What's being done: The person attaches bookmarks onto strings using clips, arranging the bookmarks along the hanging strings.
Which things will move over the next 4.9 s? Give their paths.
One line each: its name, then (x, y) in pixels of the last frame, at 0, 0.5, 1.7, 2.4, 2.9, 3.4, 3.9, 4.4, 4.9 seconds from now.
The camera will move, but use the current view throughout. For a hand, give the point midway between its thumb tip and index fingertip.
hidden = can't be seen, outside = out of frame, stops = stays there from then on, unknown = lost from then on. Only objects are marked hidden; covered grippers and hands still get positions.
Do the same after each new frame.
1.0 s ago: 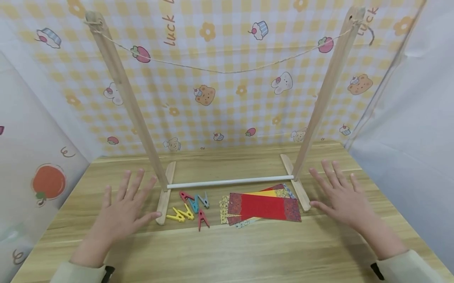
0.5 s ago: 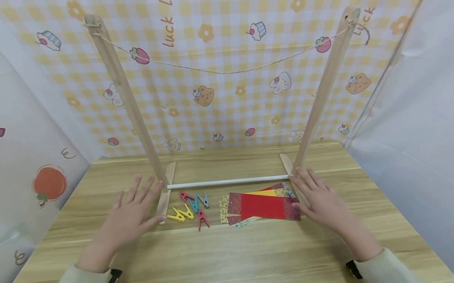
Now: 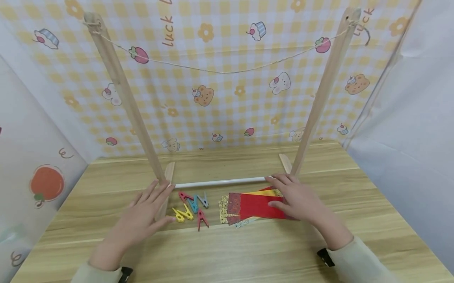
red bookmark: (262, 206) (262, 206) (253, 206) (253, 205) (253, 205) (254, 204) (256, 203) (262, 206) (264, 205)
red clothespin: (202, 220) (202, 220) (203, 221) (204, 221) (205, 221) (206, 218) (208, 214) (209, 210) (211, 207)
left hand: (171, 202) (186, 207) (203, 224) (204, 225) (208, 228) (210, 226) (210, 221) (211, 215) (212, 211)
right hand: (265, 193) (251, 198) (244, 206) (245, 207) (244, 207) (244, 206) (244, 202) (245, 200) (247, 198)

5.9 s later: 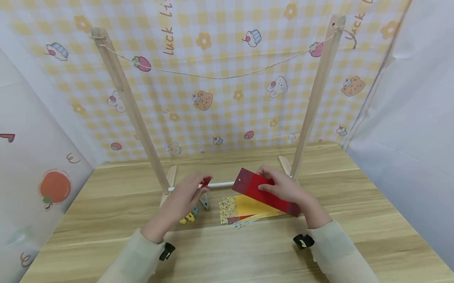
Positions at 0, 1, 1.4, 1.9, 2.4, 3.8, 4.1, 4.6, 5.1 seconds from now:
red bookmark: (267, 192) (274, 168) (278, 157) (282, 144) (292, 128) (301, 108) stops
red clothespin: (206, 182) (209, 155) (214, 142) (217, 122) (215, 87) (261, 47) (277, 49) (295, 41) (300, 43)
left hand: (208, 184) (212, 156) (216, 144) (218, 123) (219, 88) (266, 39) (281, 40) (300, 32) (304, 35)
right hand: (255, 185) (270, 158) (275, 146) (280, 131) (295, 113) (306, 89) (309, 86) stops

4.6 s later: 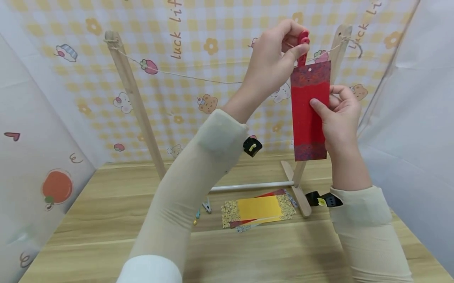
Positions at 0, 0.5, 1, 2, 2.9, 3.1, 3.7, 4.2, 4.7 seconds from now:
red clothespin: (303, 49) (307, 51) (312, 55) (317, 62) (314, 63) stops
left hand: (308, 40) (312, 43) (316, 47) (323, 54) (321, 47) (319, 44) (325, 45) (322, 54) (304, 78)
right hand: (315, 91) (314, 91) (313, 92) (315, 93) (317, 106) (321, 109) (332, 114) (332, 124) (324, 139)

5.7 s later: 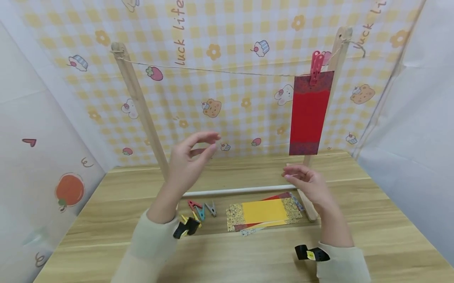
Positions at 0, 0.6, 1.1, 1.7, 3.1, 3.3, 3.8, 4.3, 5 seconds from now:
yellow bookmark: (264, 211) (264, 211) (264, 211) (264, 211) (264, 215) (264, 215) (263, 212) (262, 208) (258, 203)
left hand: (215, 140) (179, 179) (168, 197) (176, 214) (180, 226) (179, 223) (180, 216) stops
right hand: (281, 175) (265, 194) (267, 201) (271, 203) (279, 218) (279, 216) (275, 210) (273, 207) (271, 202)

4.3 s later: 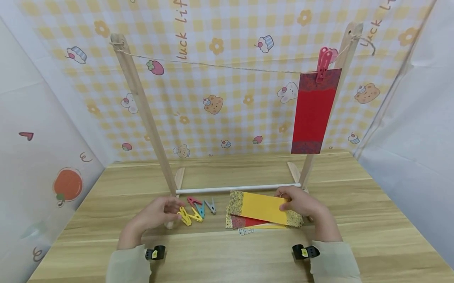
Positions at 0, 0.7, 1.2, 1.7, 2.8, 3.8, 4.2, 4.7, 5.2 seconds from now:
yellow bookmark: (264, 208) (259, 203) (256, 199) (253, 191) (259, 167) (272, 150) (280, 145) (285, 138) (288, 129)
yellow clothespin: (184, 216) (184, 212) (184, 209) (185, 204) (194, 192) (213, 167) (213, 146) (221, 120) (223, 93)
left hand: (180, 214) (179, 212) (178, 209) (180, 204) (190, 193) (209, 166) (207, 144) (216, 117) (218, 88)
right hand: (274, 206) (272, 201) (269, 200) (267, 192) (273, 174) (284, 163) (291, 161) (293, 154) (293, 149)

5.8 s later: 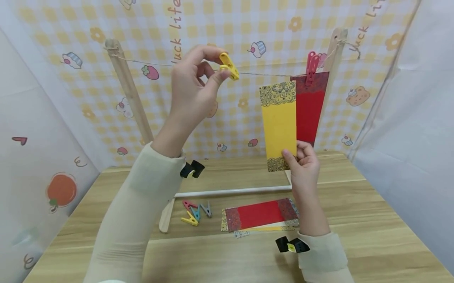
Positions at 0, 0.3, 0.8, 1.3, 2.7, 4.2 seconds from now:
yellow clothespin: (229, 67) (243, 63) (264, 65) (276, 69) (279, 79) (278, 88)
left hand: (227, 61) (244, 58) (264, 60) (277, 63) (280, 72) (279, 68)

